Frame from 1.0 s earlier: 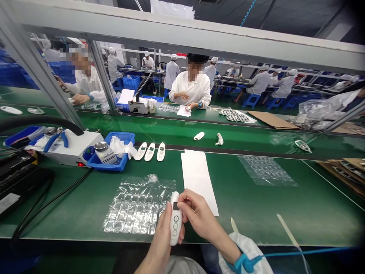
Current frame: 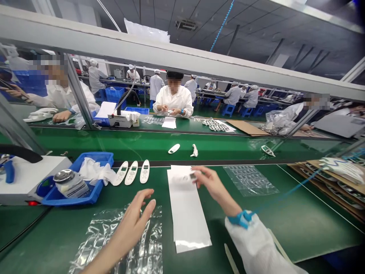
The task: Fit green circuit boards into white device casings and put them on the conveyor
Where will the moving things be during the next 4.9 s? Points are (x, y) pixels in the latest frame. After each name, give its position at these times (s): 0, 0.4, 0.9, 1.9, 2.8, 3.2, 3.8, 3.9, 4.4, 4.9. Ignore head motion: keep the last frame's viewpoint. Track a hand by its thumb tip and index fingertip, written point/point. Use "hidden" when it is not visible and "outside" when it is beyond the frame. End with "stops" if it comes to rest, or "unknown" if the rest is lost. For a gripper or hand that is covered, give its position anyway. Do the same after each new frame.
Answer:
assembled white thermometer: (186, 178) (201, 148) (195, 144) (150, 146) stops
white front cover: (174, 148) (174, 148) (167, 147) hidden hidden hidden outside outside outside outside
white casing with green circuit board: (194, 151) (194, 151) (184, 148) outside hidden hidden outside outside outside outside
left hand: (154, 201)/(156, 193) (163, 156)/(162, 155) (162, 151)/(160, 150) outside/(116, 270) outside outside outside outside outside outside
right hand: (193, 171)/(191, 171) (198, 147)/(200, 144) (188, 152)/(187, 153) outside outside (129, 207)/(129, 213) (127, 236)/(127, 242) (129, 234)/(130, 241) (112, 270)/outside outside

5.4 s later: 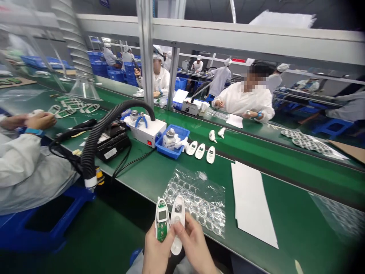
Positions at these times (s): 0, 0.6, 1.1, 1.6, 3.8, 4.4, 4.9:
white front cover: (177, 222) (97, 207) (97, 203) (127, 217) (201, 234) (203, 232) (205, 231)
white casing with green circuit board: (162, 221) (78, 221) (77, 214) (100, 221) (206, 234) (209, 231) (209, 231)
left hand: (178, 224)/(173, 226) (71, 212)/(85, 212) (66, 207)/(85, 208) (92, 210)/(108, 209) (212, 222)/(215, 229) (214, 216)/(219, 227) unknown
right hand: (177, 218)/(176, 219) (96, 191)/(89, 208) (94, 189)/(89, 204) (127, 205)/(117, 217) (245, 195)/(242, 195) (244, 196)/(243, 198) (251, 195)/(249, 197)

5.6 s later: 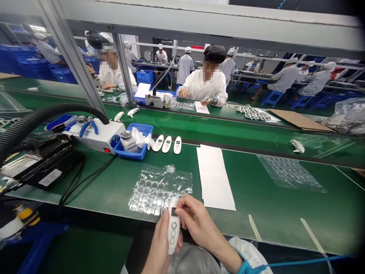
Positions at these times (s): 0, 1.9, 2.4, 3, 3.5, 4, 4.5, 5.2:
white front cover: (173, 225) (156, 116) stops
white casing with green circuit board: (173, 225) (156, 116) stops
white casing with green circuit board: (297, 145) (297, 145) (240, 130) (170, 207) (150, 210) (139, 210) (131, 210) (118, 220)
white front cover: (177, 145) (177, 145) (177, 145) (177, 145) (177, 145) (177, 145) (177, 145) (175, 156)
right hand: (179, 208)/(179, 215) (246, 131)/(250, 130) (243, 138)/(245, 130) (187, 200)/(180, 194) (165, 213)/(164, 222) (154, 201)/(154, 208) (169, 167)/(169, 169) (174, 149)/(174, 145)

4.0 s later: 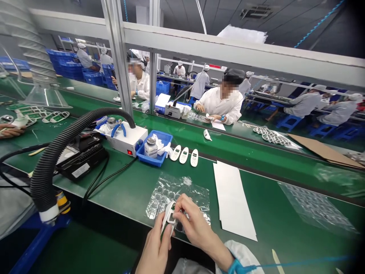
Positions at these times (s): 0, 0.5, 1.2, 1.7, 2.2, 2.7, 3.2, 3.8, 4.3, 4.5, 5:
white casing with green circuit board: (168, 219) (161, 218) (149, 225) (148, 229) (145, 230) (151, 231) (144, 236) outside outside outside outside
white front cover: (194, 158) (194, 158) (192, 168) (164, 233) (160, 232) (165, 234) (161, 237) (44, 249) (54, 243) (53, 250) (91, 259)
left hand: (170, 225)/(170, 214) (165, 216)/(165, 217) (163, 219)/(162, 223) (164, 229)/(160, 238) (160, 228)/(158, 226) (164, 231)/(162, 230) (158, 236)/(157, 232) (14, 265)/(44, 255) (14, 258)/(47, 250) (10, 266)/(44, 256) (52, 266)/(80, 259)
right hand: (177, 213)/(178, 220) (188, 179)/(189, 182) (193, 161)/(193, 157) (181, 194)/(180, 196) (183, 196)/(183, 203) (170, 212)/(171, 220) (162, 223)/(168, 219) (50, 227)/(48, 250) (57, 225)/(54, 247) (56, 231)/(49, 254) (89, 239)/(76, 263)

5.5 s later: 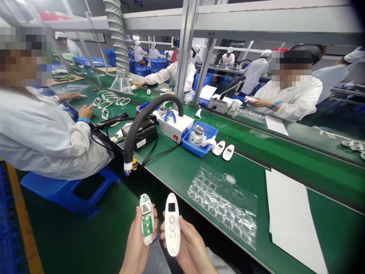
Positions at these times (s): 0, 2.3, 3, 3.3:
white casing with green circuit board: (147, 219) (292, 251) (282, 246) (285, 244)
white front cover: (172, 224) (293, 251) (283, 246) (286, 244)
left hand: (141, 207)/(154, 205) (268, 237)/(271, 254) (251, 221)/(268, 250) (249, 219)/(260, 245)
right hand: (180, 214)/(166, 219) (301, 221)/(299, 221) (302, 223)/(301, 229) (267, 231)/(269, 240)

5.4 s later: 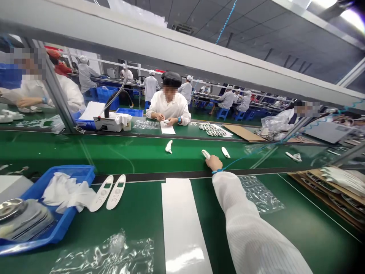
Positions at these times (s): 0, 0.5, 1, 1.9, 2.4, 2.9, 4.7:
white casing with green circuit board: (206, 155) (215, 152) outside hidden hidden hidden hidden
white front cover: (225, 152) (217, 151) outside hidden hidden hidden hidden
right hand: (208, 158)/(212, 157) (218, 153)/(221, 154) (168, 247)/(160, 245) outside unknown

